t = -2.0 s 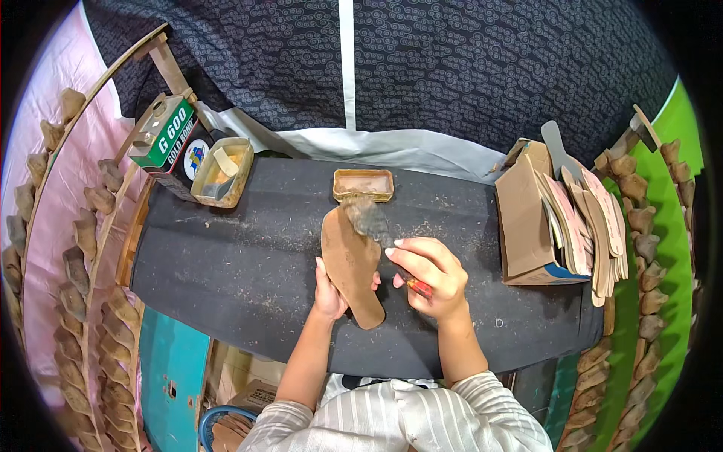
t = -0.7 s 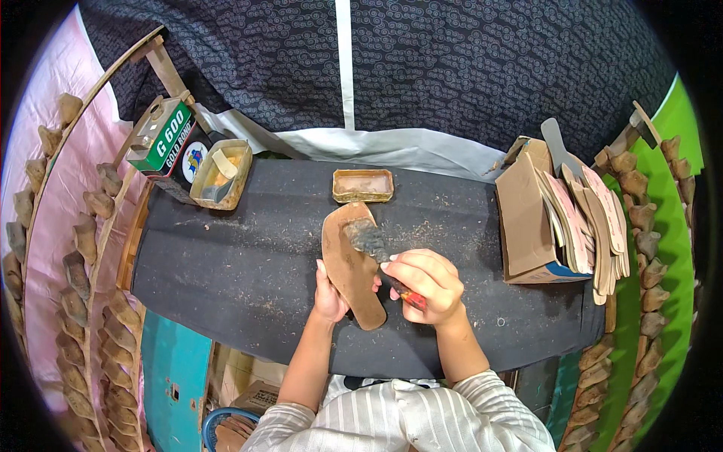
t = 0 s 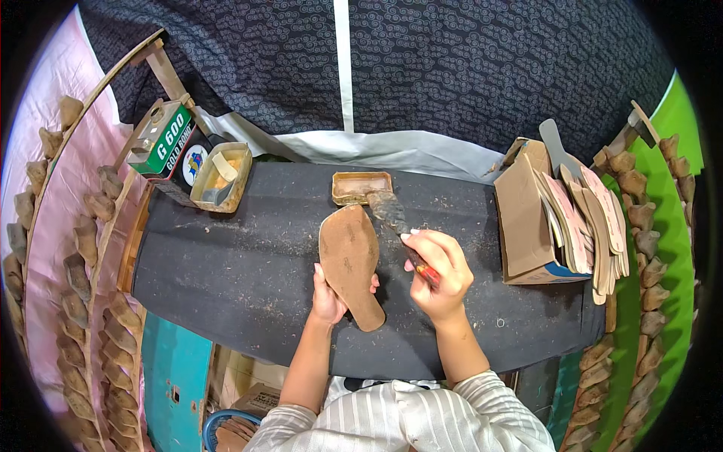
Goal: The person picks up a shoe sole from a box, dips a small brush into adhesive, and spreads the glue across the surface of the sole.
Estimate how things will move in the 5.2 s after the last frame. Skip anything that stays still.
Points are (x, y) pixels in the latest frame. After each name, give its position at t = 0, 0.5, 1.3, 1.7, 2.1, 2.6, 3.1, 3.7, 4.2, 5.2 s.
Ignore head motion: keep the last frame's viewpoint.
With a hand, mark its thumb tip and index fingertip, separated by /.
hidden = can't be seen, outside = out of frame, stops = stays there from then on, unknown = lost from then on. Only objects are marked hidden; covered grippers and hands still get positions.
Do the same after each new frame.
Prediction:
glue brush with red handle: (404, 241) (389, 253) (390, 253) (395, 253) (399, 257) (400, 251) (400, 255) (401, 249) (388, 262) (382, 258)
right hand: (412, 265)/(402, 242) (403, 274)/(391, 256) (402, 273)/(394, 255) (405, 274)/(399, 256) (411, 271)/(402, 253) (410, 269)/(404, 251) (410, 271)/(402, 252) (411, 268)/(405, 249) (395, 282)/(387, 263) (392, 281)/(383, 262)

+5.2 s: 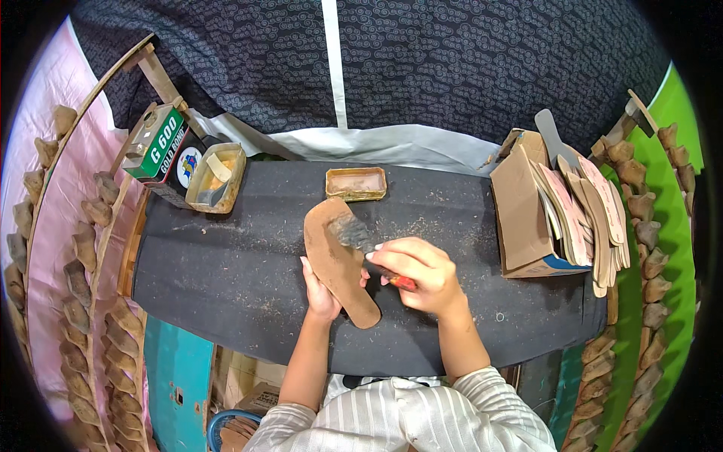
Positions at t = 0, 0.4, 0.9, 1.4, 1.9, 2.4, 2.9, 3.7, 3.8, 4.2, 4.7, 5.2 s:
brown shoe sole: (338, 262) (335, 257) (328, 259) (315, 259) (314, 260) (317, 259) (321, 259) (316, 259) (315, 259) (308, 258) (302, 261) (299, 263)
glue brush with red handle: (374, 254) (365, 285) (364, 291) (384, 186) (376, 186) (380, 186) (352, 243) (353, 321) (357, 323) (370, 332) (386, 331) (402, 307)
left hand: (294, 257)/(345, 242) (287, 262)/(332, 239) (290, 262)/(324, 241) (282, 265)/(315, 237) (281, 263)/(309, 230) (284, 263)/(314, 230) (288, 259)/(325, 233) (280, 259)/(318, 229) (277, 261)/(316, 228) (270, 261)/(300, 227) (266, 262)/(291, 229) (259, 265)/(281, 230)
right hand: (386, 278)/(375, 258) (380, 296)/(360, 282) (391, 296)/(361, 287) (391, 188)/(382, 178) (380, 185)/(373, 175) (385, 187)/(376, 177) (369, 261)/(355, 245) (371, 337)/(357, 330) (376, 340)/(360, 333) (393, 348)/(375, 342) (408, 347)/(390, 340) (415, 326)/(406, 315)

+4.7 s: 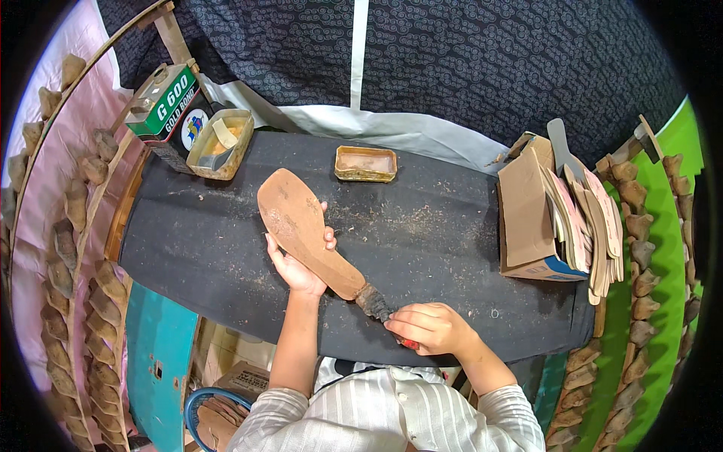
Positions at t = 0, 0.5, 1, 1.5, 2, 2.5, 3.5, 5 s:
brown shoe sole: (305, 235) (301, 237) (300, 237) (298, 239) (299, 237) (308, 241) (321, 237) (309, 236)
glue brush with red handle: (386, 315) (406, 291) (375, 317) (399, 309) (364, 310) (414, 275) (387, 310) (385, 302)
left hand: (267, 233)/(297, 201) (260, 235)/(286, 201) (258, 237)/(283, 202) (256, 238)/(279, 204) (259, 238)/(285, 204) (268, 232)/(299, 201) (281, 231)/(324, 202) (272, 230)/(308, 202)
right hand: (407, 333)/(390, 324) (417, 312)/(410, 299) (392, 334)/(380, 324) (410, 325)/(405, 310) (381, 330)/(370, 319) (419, 295)/(419, 279) (403, 323)/(388, 313) (406, 316)/(391, 307)

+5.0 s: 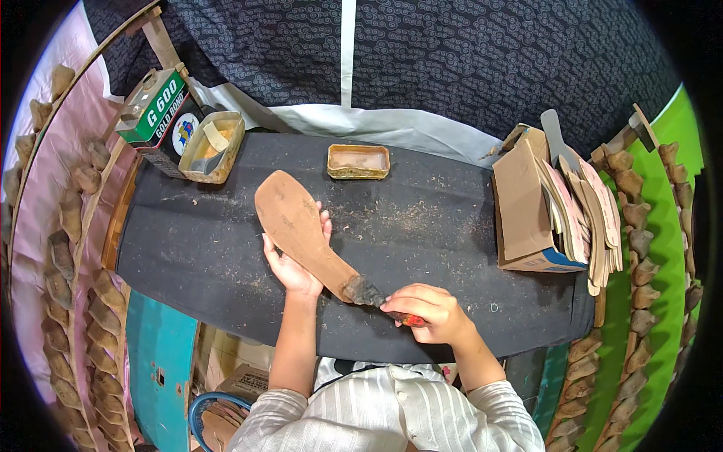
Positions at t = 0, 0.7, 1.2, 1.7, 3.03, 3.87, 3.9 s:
brown shoe sole: (304, 237) (310, 239) (311, 239) (312, 239) (324, 253) (323, 418) (319, 422)
glue brush with red handle: (383, 302) (414, 190) (382, 166) stops
right hand: (405, 314)/(389, 306) (432, 208)/(419, 190) (394, 176)/(385, 163) (392, 195)/(385, 178) (366, 314)/(371, 273) (382, 422)/(367, 406) (376, 424)/(361, 409)

